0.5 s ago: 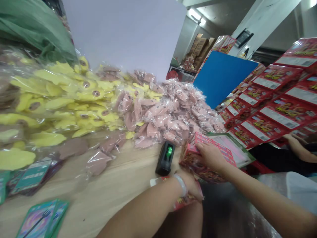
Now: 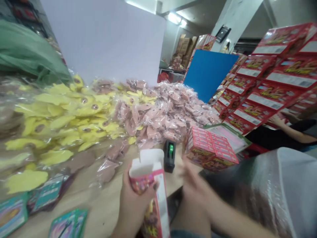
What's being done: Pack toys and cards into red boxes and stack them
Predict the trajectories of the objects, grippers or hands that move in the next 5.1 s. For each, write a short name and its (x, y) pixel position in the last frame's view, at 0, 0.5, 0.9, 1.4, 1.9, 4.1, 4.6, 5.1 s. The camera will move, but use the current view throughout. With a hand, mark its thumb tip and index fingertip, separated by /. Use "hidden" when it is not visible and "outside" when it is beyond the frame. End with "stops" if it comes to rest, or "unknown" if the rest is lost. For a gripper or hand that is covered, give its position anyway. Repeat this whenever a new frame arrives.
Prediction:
small red toy box: (151, 198) outside outside outside (148, 171) hidden hidden hidden
left hand: (159, 183)/(138, 165) outside outside/(138, 217) outside/(136, 217) (124, 198)/(137, 181) unknown
right hand: (182, 181)/(179, 160) (164, 220)/(144, 228) outside/(138, 235) unknown

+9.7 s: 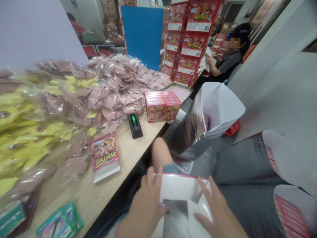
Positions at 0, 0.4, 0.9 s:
left hand: (163, 209)/(160, 169) (160, 206)/(161, 168) (154, 198)/(158, 167)

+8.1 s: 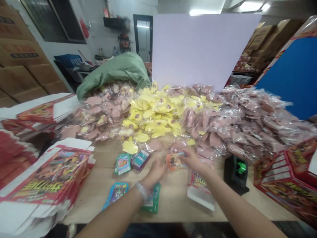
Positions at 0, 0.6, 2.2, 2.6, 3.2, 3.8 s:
small red toy box: (201, 185) (210, 179) outside outside outside (240, 199)
bunch of cards with a bagged toy: (175, 161) (254, 226) hidden hidden hidden hidden
left hand: (170, 163)/(169, 162) (200, 188)/(229, 198) outside/(234, 212) outside outside/(207, 227) (227, 198)/(237, 191)
right hand: (177, 158)/(178, 157) (266, 235)/(258, 231) outside outside outside (243, 176)/(240, 177)

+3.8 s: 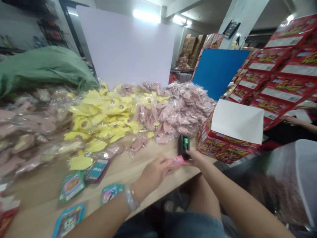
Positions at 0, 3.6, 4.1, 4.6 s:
small red toy box: (174, 163) (225, 112) stops
small red toy box: hidden (203, 176) (184, 208) (187, 217)
left hand: (170, 166)/(176, 158) (188, 172)/(183, 165) (181, 210)/(164, 181) (171, 213)/(176, 207)

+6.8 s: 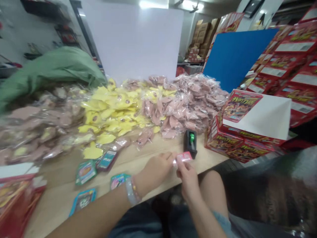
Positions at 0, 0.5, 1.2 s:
small red toy box: (182, 159) (168, 176) (157, 168)
left hand: (172, 165)/(178, 157) (103, 171)/(108, 168) (84, 177)/(85, 181)
right hand: (179, 158)/(180, 165) (156, 154)/(159, 156) (112, 161)/(113, 164)

